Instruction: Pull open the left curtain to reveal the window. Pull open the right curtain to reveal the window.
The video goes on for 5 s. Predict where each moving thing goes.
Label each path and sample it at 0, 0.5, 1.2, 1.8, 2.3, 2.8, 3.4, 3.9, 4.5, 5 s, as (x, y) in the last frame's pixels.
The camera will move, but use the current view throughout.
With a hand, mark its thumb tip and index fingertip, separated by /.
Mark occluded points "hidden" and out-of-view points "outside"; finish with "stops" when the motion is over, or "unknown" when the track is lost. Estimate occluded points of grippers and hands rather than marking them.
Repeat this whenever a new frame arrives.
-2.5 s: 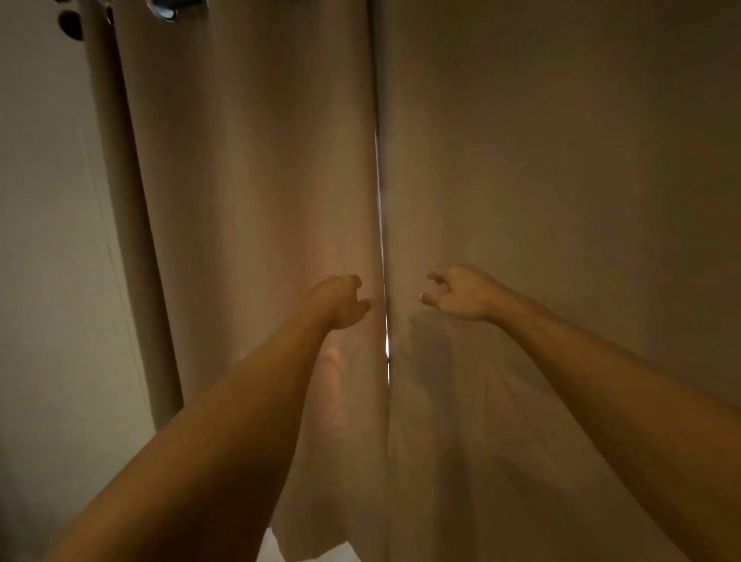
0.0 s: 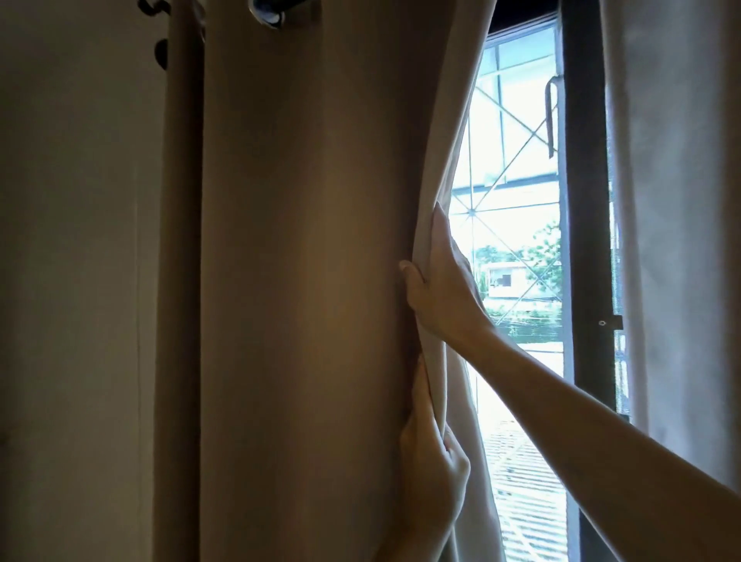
beige grommet curtain: (313, 278) (254, 291) (236, 287) (211, 277) (177, 284) (164, 297) (164, 304) (198, 294) (198, 294) hidden
left hand: (446, 400)/(438, 388) (354, 408)/(346, 373) (289, 384)/(274, 340) (252, 373)/(235, 332) (211, 369)/(196, 331) (191, 371)/(176, 332) (220, 370)/(192, 326) (278, 355)/(269, 314) (515, 319)/(507, 277) (733, 287)/(639, 218)
right hand: (404, 257)/(431, 195) (329, 260)/(350, 200) (263, 261)/(276, 208) (229, 264)/(234, 214) (189, 270)/(193, 222) (175, 273)/(181, 223) (204, 281)/(230, 237) (343, 291)/(361, 261) (671, 344)/outside (665, 444)/outside

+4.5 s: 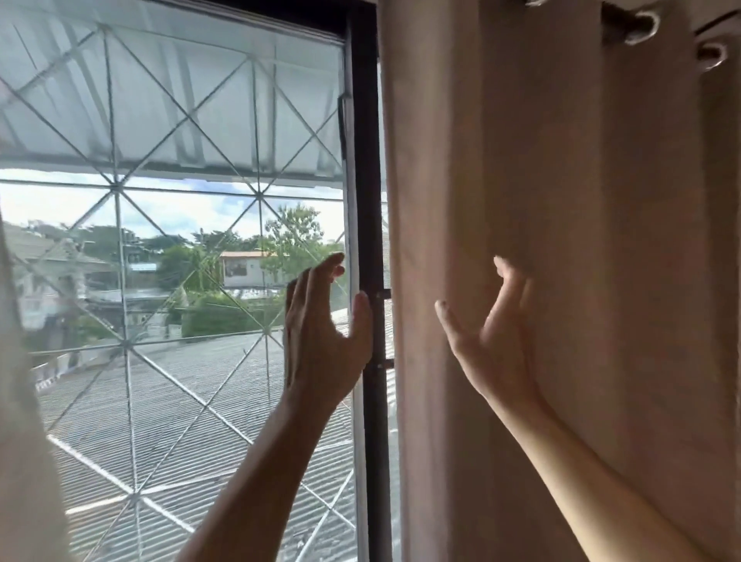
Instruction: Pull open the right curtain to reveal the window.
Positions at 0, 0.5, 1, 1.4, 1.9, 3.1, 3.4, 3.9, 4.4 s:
beige grommet curtain: (562, 278) (562, 278) (516, 291) (542, 283) (612, 272) (639, 260) (640, 258) (663, 249) (693, 252)
left hand: (359, 293)/(342, 258) (460, 265)/(414, 219) (486, 262)/(429, 213) (497, 269)/(465, 213) (550, 261)/(524, 206) (618, 252)/(601, 208) (626, 252)/(611, 209) (646, 250)/(635, 208) (681, 248)/(672, 210)
right hand: (441, 301)/(496, 259) (424, 368)/(488, 320) (441, 347)/(489, 312) (481, 338)/(511, 314) (545, 336)/(569, 311) (611, 318)/(626, 289) (624, 318)/(638, 287) (642, 312)/(656, 282) (676, 309)/(689, 278)

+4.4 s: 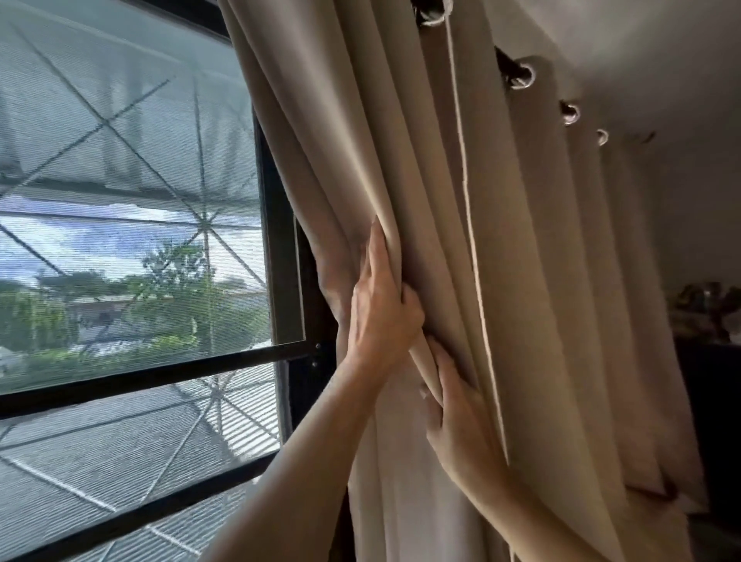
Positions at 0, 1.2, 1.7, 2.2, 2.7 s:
beige grommet curtain: (405, 290) (468, 275) (465, 278) (448, 315) (433, 367)
left hand: (404, 282)/(375, 213) (475, 275)/(458, 223) (472, 283)/(456, 234) (435, 321)/(421, 275) (263, 556)/(235, 474)
right hand: (417, 392)/(428, 335) (494, 361)/(490, 311) unknown

